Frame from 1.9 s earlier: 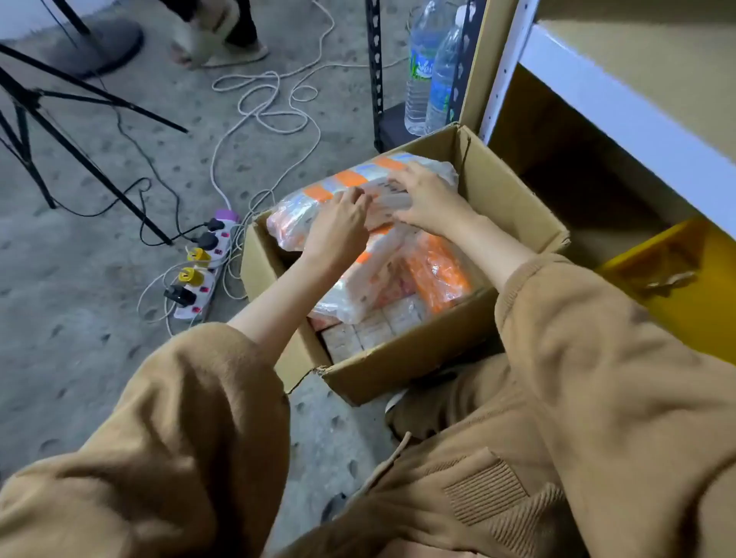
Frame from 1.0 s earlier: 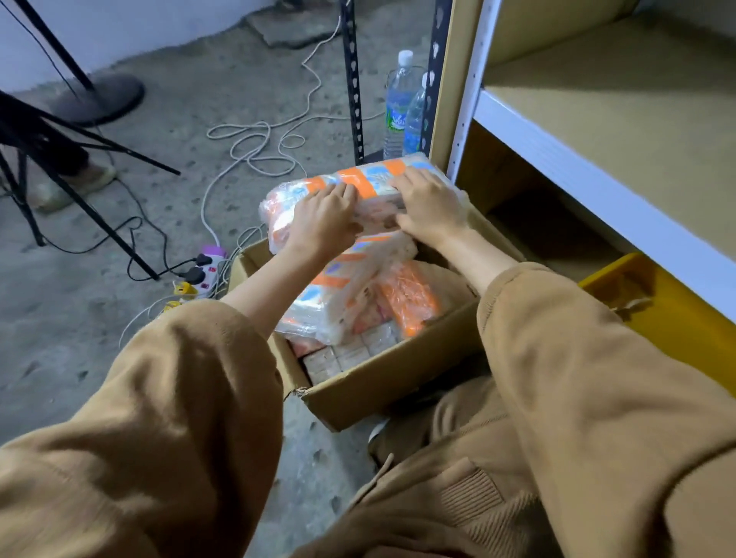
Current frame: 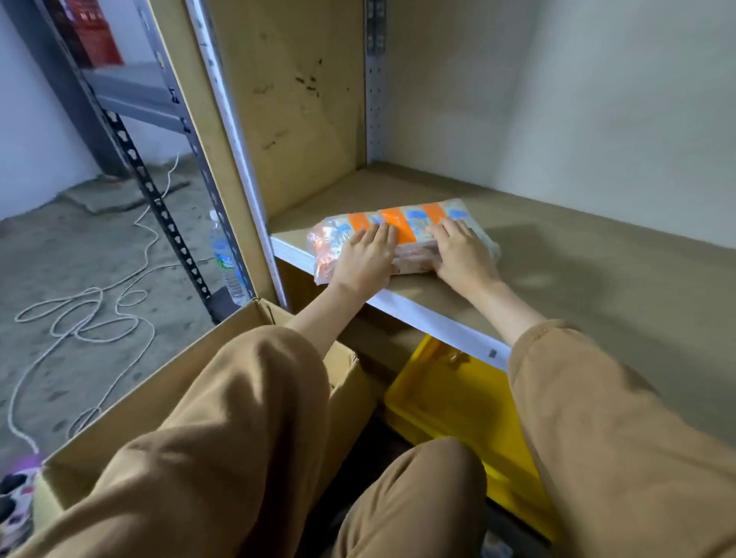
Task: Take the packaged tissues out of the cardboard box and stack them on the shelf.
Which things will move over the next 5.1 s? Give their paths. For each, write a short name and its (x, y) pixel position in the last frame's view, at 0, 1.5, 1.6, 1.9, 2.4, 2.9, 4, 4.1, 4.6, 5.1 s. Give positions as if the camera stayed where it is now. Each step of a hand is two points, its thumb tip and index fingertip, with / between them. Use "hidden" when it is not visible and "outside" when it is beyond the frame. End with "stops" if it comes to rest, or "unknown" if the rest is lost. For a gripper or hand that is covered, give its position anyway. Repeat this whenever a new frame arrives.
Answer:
orange-striped large tissue pack: (403, 238) (357, 168) stops
orange-striped large tissue pack: (135, 477) (135, 477) (135, 477) (135, 477) (135, 477) (135, 477) (135, 477) (135, 477) (137, 463) (145, 441)
left hand: (396, 260)/(389, 218) (360, 192)/(340, 162) (361, 193)/(341, 162) (362, 193)/(343, 169) (344, 248)/(340, 236) (294, 341)/(293, 325) (201, 427)/(196, 408) (200, 428)/(192, 412) (220, 444)/(172, 429) (178, 438)/(164, 432)
right hand: (438, 252)/(431, 226) (386, 241)/(391, 232) (385, 241)/(390, 232) (388, 239)/(392, 234) (372, 265)/(379, 270) (328, 342)/(326, 327) (246, 396)/(244, 374) (240, 395)/(238, 372) (213, 422)/(198, 393) (212, 404)/(201, 402)

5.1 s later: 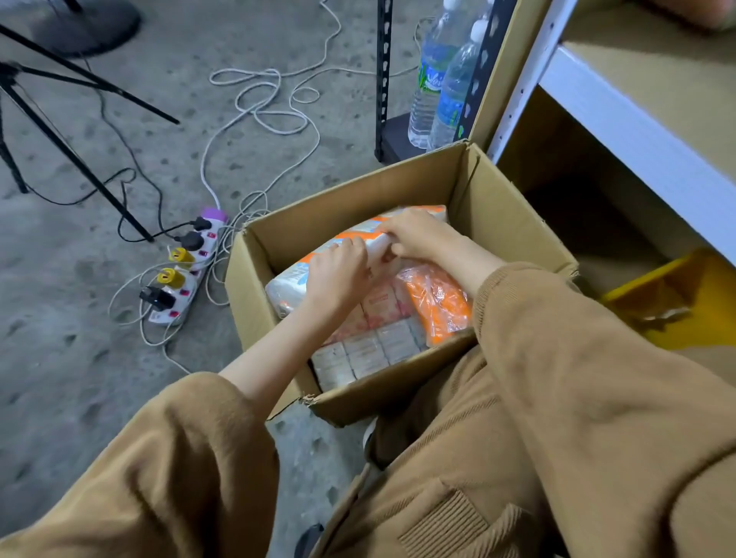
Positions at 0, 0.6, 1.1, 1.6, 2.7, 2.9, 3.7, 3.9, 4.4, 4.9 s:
orange-striped large tissue pack: (354, 255) (417, 152) outside outside outside outside outside outside outside outside
left hand: (362, 262)/(349, 249) (405, 188)/(403, 159) (717, 131)/outside outside outside outside outside outside outside (569, 192)/(566, 176)
right hand: (397, 243)/(382, 235) (480, 159)/(468, 134) outside outside outside outside outside outside outside (600, 213)/(588, 200)

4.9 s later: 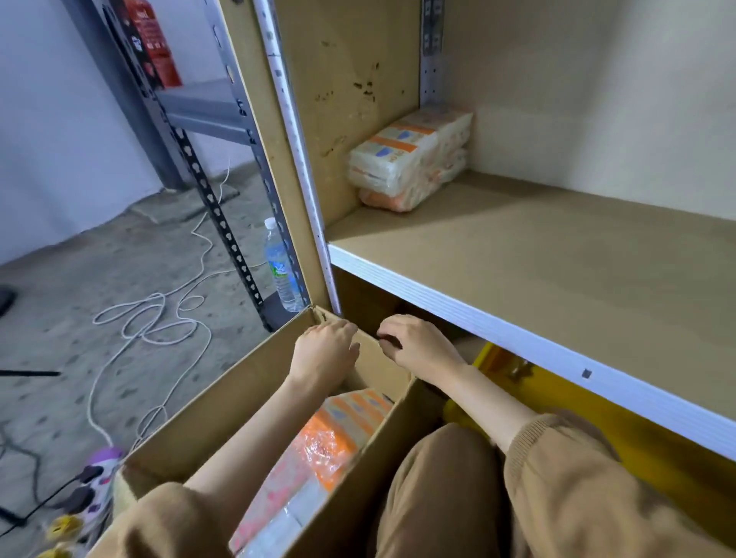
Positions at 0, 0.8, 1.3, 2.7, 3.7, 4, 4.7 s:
orange-striped large tissue pack: (343, 428) (334, 430) (311, 416) (292, 363) (495, 256) (485, 247) (472, 203)
left hand: (357, 332)/(357, 320) (334, 448)/(326, 432) (246, 447)/(251, 449) (249, 416)/(239, 401) (471, 271)/(462, 237) (475, 271)/(464, 212) (465, 217)/(450, 193)
right hand: (382, 337)/(378, 329) (343, 423)/(337, 408) (315, 450)/(311, 392) (322, 377)/(305, 344) (554, 268)/(531, 225) (535, 254)/(520, 208) (479, 254)/(498, 237)

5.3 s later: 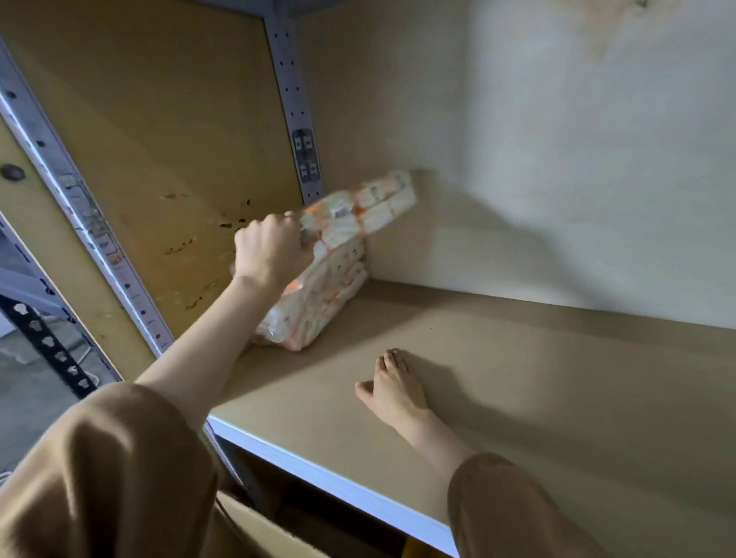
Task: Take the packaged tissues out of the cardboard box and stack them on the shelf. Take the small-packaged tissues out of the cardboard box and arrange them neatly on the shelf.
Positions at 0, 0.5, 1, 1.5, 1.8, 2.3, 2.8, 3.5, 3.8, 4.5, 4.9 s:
orange-striped large tissue pack: (328, 224) (292, 237) (292, 236) (285, 244) stops
left hand: (301, 226)/(281, 227) (289, 258)/(260, 241) (294, 269)/(262, 245) (226, 422)/(230, 404) outside outside outside outside outside outside outside
right hand: (360, 379)/(384, 351) (359, 380)/(382, 350) (360, 381)/(378, 356) (316, 482)/(316, 463) outside outside outside outside outside outside outside

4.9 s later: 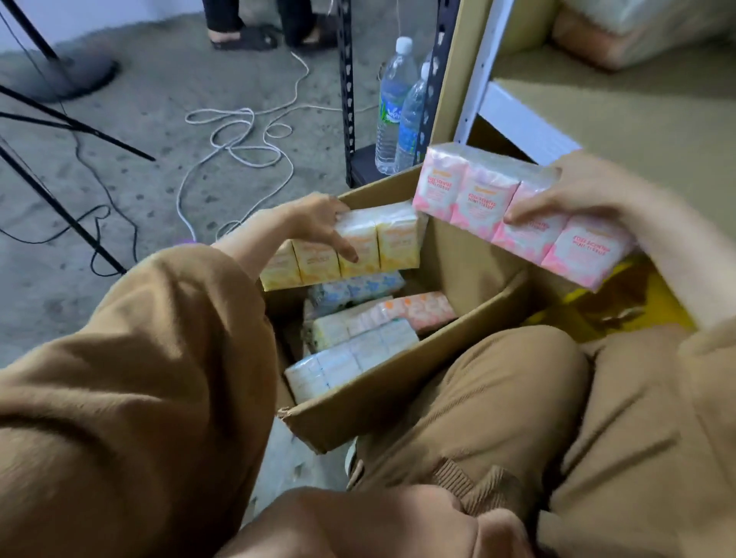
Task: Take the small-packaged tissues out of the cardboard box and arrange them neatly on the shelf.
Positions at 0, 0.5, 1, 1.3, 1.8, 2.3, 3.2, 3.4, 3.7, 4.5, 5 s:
pink pocket tissue bundle: (523, 215) outside outside outside outside outside outside outside outside hidden hidden
yellow pocket tissue bundle: (342, 246) (553, 95) outside outside outside outside outside outside outside stops
left hand: (357, 263)/(343, 236) (584, 126)/(592, 33) outside outside outside outside outside outside outside (448, 219)/(454, 201) (343, 284)/(344, 270)
right hand: (498, 221)/(531, 213) outside outside outside outside outside outside outside outside (492, 220)/(486, 198) (417, 287)/(412, 272)

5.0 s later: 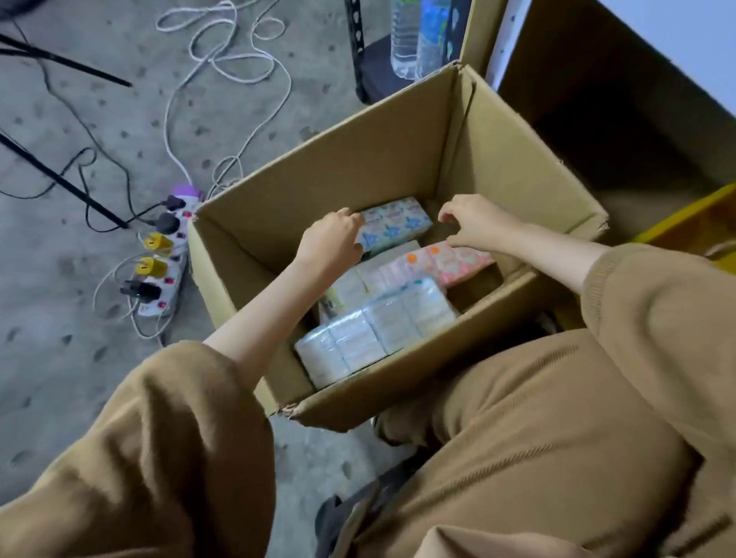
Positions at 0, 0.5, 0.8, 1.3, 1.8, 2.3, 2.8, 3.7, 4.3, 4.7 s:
blue floral pocket tissue bundle: (377, 228) (375, 229) (376, 235) (338, 251) (337, 256) (337, 251) (335, 254) (399, 162) outside outside
pink tissue bundle with orange dots: (435, 266) (440, 264) (443, 271) (441, 272) (440, 275) (439, 243) (446, 230) outside hidden hidden
left hand: (354, 240)/(356, 220) (358, 227)/(349, 215) (372, 241)/(355, 216) (326, 256)/(315, 223) (338, 260)/(312, 232) (342, 267)/(319, 230) (354, 262)/(323, 234) (398, 206)/(387, 100) outside outside
right hand: (449, 236)/(442, 216) (458, 257)/(432, 234) (451, 277)/(419, 247) (450, 281)/(424, 253) (449, 286)/(421, 259) (435, 263)/(439, 226) (435, 240)/(441, 217) (619, 102)/(702, 49) unknown

